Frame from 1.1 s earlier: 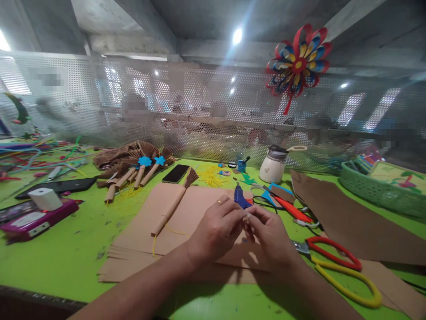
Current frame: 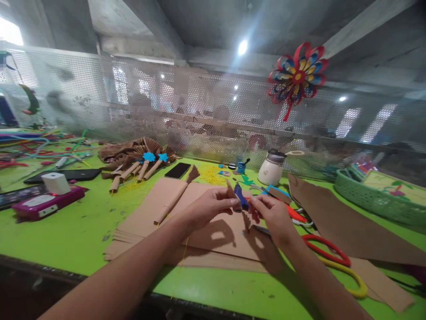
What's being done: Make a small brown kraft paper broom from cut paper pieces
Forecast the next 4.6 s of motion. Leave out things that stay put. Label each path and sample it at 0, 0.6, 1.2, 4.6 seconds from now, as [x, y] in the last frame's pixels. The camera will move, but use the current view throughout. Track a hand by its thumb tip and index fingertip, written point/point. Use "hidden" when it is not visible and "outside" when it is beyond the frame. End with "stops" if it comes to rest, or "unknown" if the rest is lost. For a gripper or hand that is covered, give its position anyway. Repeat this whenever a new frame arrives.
small folded brown paper piece: [232, 196] [248, 218] [244, 208] [227, 233]
brown kraft paper broom with yellow string: [177, 196] [177, 196] [177, 196] [218, 185]
left hand: [239, 203]/[241, 205] [248, 228]/[249, 232] [243, 220]/[244, 226] [217, 193]/[223, 195]

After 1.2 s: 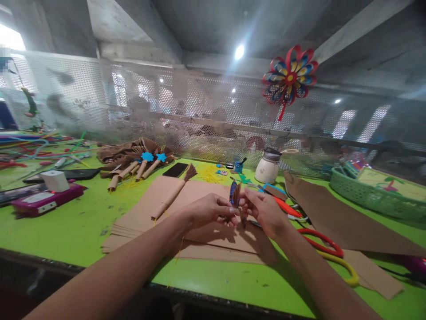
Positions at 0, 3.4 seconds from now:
small folded brown paper piece: [238, 201] [223, 226]
brown kraft paper broom with yellow string: [174, 193] [214, 181]
left hand: [238, 213]/[239, 219] [212, 188]/[219, 190]
right hand: [246, 190]/[241, 200] [246, 200]/[242, 200]

